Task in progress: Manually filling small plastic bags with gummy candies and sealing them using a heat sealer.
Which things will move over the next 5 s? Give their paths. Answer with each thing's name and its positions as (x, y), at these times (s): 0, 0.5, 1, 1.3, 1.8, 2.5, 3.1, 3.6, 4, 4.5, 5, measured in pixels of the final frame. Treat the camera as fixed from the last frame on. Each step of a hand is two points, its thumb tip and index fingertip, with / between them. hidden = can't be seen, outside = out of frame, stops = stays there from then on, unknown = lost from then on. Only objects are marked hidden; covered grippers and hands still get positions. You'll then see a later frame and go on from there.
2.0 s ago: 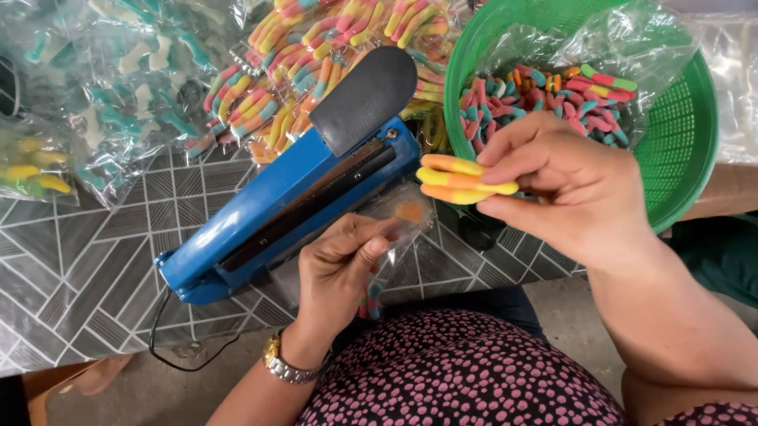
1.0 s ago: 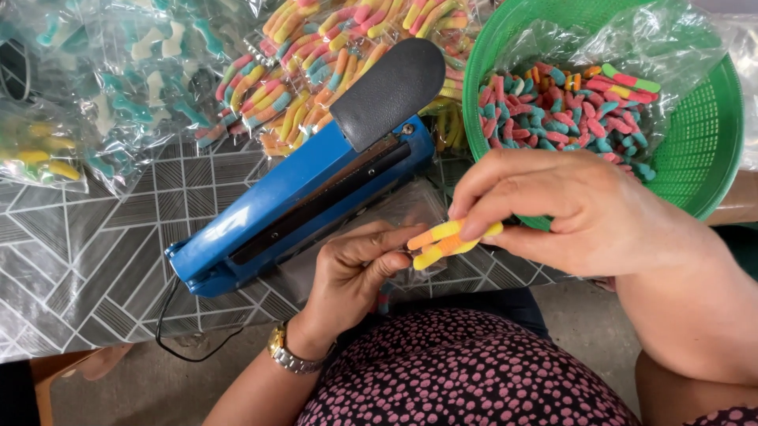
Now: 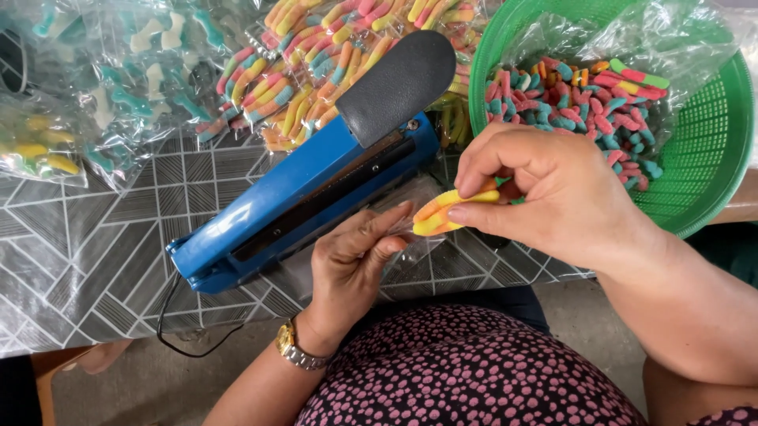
yellow and orange gummy worms: (450, 212) (431, 215) (421, 210) (405, 229) (389, 223) (396, 242) (392, 258) (387, 242) (377, 263) (374, 261) (376, 273)
small clear bag with pink and blue gummies: (400, 248) (396, 247) (396, 250) (392, 256) (381, 259) (392, 267) (393, 273) (392, 258) (382, 267) (373, 273) (378, 282)
left hand: (401, 246)/(406, 208) (408, 242)/(410, 206) (408, 240)/(394, 188) (403, 239)/(380, 178) (390, 235)/(354, 168) (419, 256)/(368, 179) (414, 282)/(405, 262) (390, 261)/(385, 228) (404, 270)/(383, 253) (363, 266)/(366, 258) (358, 275)/(338, 290)
right hand: (451, 216)/(465, 201) (427, 231)/(429, 217) (429, 210)/(416, 189) (407, 221)/(404, 220) (405, 230)/(393, 189) (402, 222)/(396, 222) (388, 227)/(381, 234) (406, 231)/(401, 225) (397, 246)/(393, 242) (392, 252)/(389, 252) (394, 241)/(407, 221)

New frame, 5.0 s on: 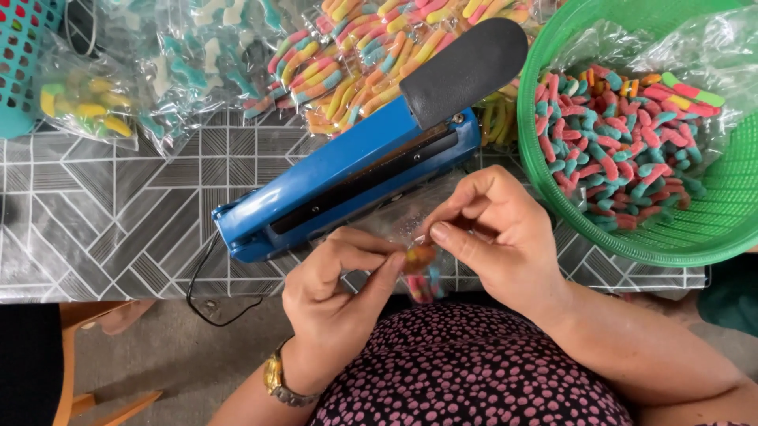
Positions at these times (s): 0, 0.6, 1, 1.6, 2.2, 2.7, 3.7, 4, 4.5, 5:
yellow and orange gummy worms: (418, 257) (379, 236) (349, 213) (347, 222) (348, 219) (347, 213) (346, 215) (346, 215) stops
small clear bag with pink and blue gummies: (419, 265) (392, 256) (371, 248) stops
blue heat sealer with black handle: (362, 162) (362, 162) (362, 162) (362, 162) (362, 162) (362, 162) (357, 180) stops
left hand: (401, 256)/(381, 268) (398, 254)/(395, 231) (371, 224)/(376, 220) (367, 224)/(382, 236) (374, 226)/(380, 242) (366, 228)/(383, 236) (365, 229)/(387, 230) (367, 230)/(387, 228) (378, 246)/(387, 229) (378, 250)/(385, 232)
right hand: (437, 228)/(452, 209) (389, 197)/(398, 183) (362, 243)/(345, 203) (360, 280)/(335, 201) (335, 261)/(327, 196) (346, 264)/(338, 232) (351, 98)/(371, 75) (359, 92)/(368, 94) (357, 101)/(360, 110) (346, 99)/(362, 107)

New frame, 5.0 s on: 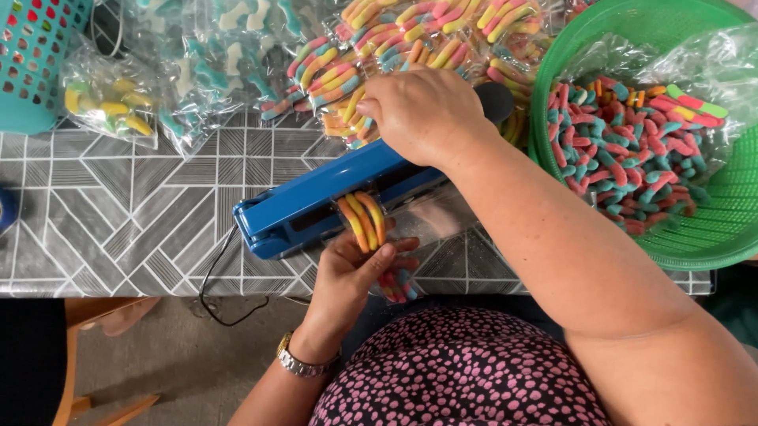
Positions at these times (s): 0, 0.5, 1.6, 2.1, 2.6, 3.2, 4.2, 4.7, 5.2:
yellow and orange gummy worms: (362, 220) (363, 221) (362, 221) (361, 222) (361, 218) (359, 218) (359, 219) (360, 218) (392, 238)
blue heat sealer with black handle: (370, 182) (369, 183) (370, 183) (369, 184) (373, 177) (381, 161) stops
left hand: (392, 248)/(398, 232) (390, 245)/(399, 236) (399, 244)/(400, 223) (389, 245)/(395, 233) (385, 241)/(392, 232) (380, 238)/(392, 233) (388, 229)/(393, 239) (394, 228)/(395, 245) (423, 260)/(418, 257)
right hand: (363, 102)/(376, 110) (366, 102)/(377, 112) (365, 107)/(383, 110) (369, 99)/(378, 93) (363, 91)/(383, 105) (401, 208)/(374, 174) (396, 183)/(382, 184) (366, 175)/(379, 190) (407, 214)/(406, 170)

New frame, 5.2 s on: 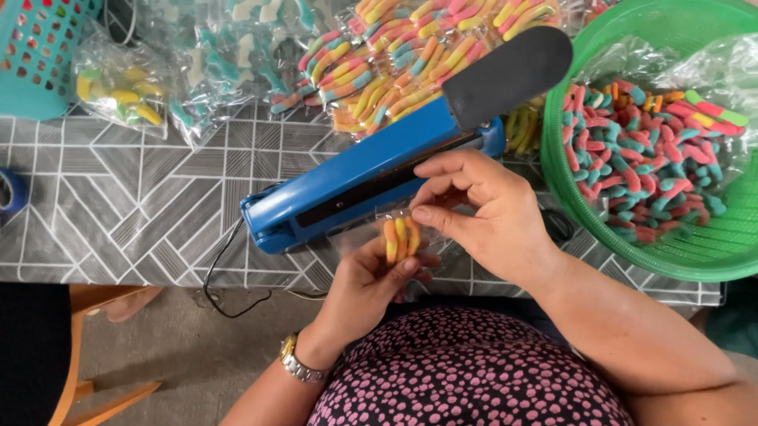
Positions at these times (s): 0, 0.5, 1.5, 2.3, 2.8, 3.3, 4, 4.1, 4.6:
yellow and orange gummy worms: (400, 238) (395, 239) (410, 213) (441, 216) (474, 226) (483, 231) (489, 241) stops
small clear bag with pink and blue gummies: (402, 250) (397, 247) (408, 231) (426, 256) (452, 265) (460, 269) (466, 276) stops
black scissors: (554, 222) (554, 222) (542, 249) (549, 311) (530, 298) (523, 292) (524, 304) stops
left hand: (430, 261)/(425, 258) (413, 271)/(392, 207) (415, 277)/(429, 211) (436, 290)/(457, 205) (458, 296)/(501, 217) (466, 299)/(510, 221) (470, 303)/(516, 230) (473, 307)/(514, 230) (476, 314)/(517, 230)
right hand: (416, 215)/(416, 170) (490, 264)/(495, 233) (541, 264)/(555, 227) (537, 348)/(511, 296) (523, 332)/(493, 291) (516, 331)/(491, 294) (514, 340)/(489, 305) (511, 339)/(489, 304) (513, 339)/(482, 298)

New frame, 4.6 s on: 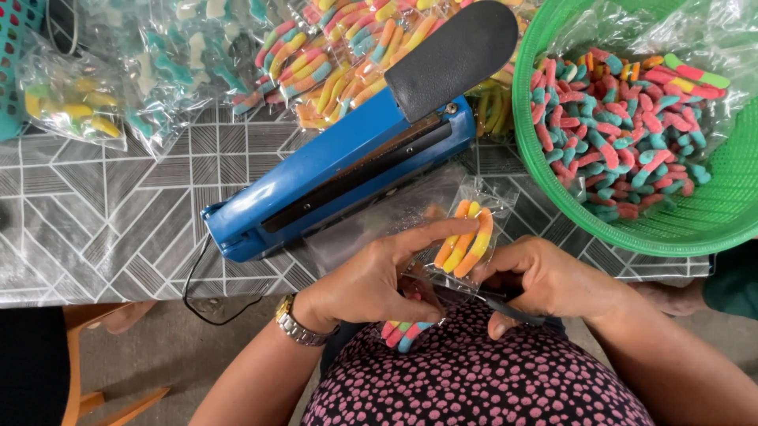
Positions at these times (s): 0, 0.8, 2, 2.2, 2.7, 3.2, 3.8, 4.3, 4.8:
yellow and orange gummy worms: (465, 238) (469, 240) (266, 106) stops
small clear bag with pink and blue gummies: (445, 275) (449, 274) (262, 128) stops
black scissors: (488, 301) (485, 305) (508, 196) (510, 194) (515, 198) stops
small clear plastic bag: hidden hidden (392, 233) (392, 233) (441, 215) (427, 215) (423, 219) (421, 241) (471, 231)
left hand: (446, 314)/(482, 224) (444, 319)/(475, 222) (317, 280)/(304, 267) (388, 260)/(414, 261) (419, 247)/(432, 239) (412, 240)/(416, 226) (383, 238)/(392, 232) (328, 268)/(336, 268) (447, 253)/(456, 255)
right hand: (488, 334)/(457, 294) (493, 339)/(457, 296) (517, 224)/(523, 221) (524, 228)/(514, 193) (742, 120)/(752, 96) (473, 234)/(466, 230) (465, 222)/(464, 217) (513, 220)/(509, 220) (513, 229)/(510, 215)

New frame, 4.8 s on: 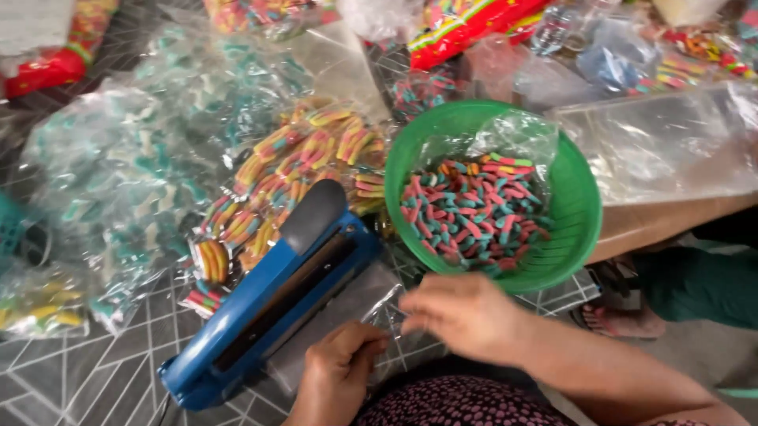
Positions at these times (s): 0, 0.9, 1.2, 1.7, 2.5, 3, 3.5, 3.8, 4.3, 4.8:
small clear plastic bag: (381, 317) (374, 316) (375, 319) (374, 314) (368, 332) (369, 330) (364, 327) (363, 328) (377, 326) (366, 326)
red, green and yellow gummy worms: (507, 164) (503, 168) (511, 155) (459, 214) (404, 304) (397, 292) (400, 284) (398, 287) (380, 307) (376, 317)
left hand: (379, 341)/(385, 341) (356, 336)/(358, 336) (357, 336)/(363, 329) (365, 307)/(375, 300) (375, 324)/(386, 309) (374, 320)/(380, 301) (374, 314)/(374, 292) (375, 312)/(372, 290) (379, 313)/(381, 304) (371, 303)/(364, 306)
right hand: (415, 306)/(406, 296) (515, 184)/(507, 164) (529, 161)/(519, 145) (492, 210)/(472, 193) (423, 285)/(401, 279) (409, 272)/(398, 274) (411, 263)/(402, 259) (413, 271)/(403, 262) (378, 294)/(369, 290) (374, 289)/(369, 290)

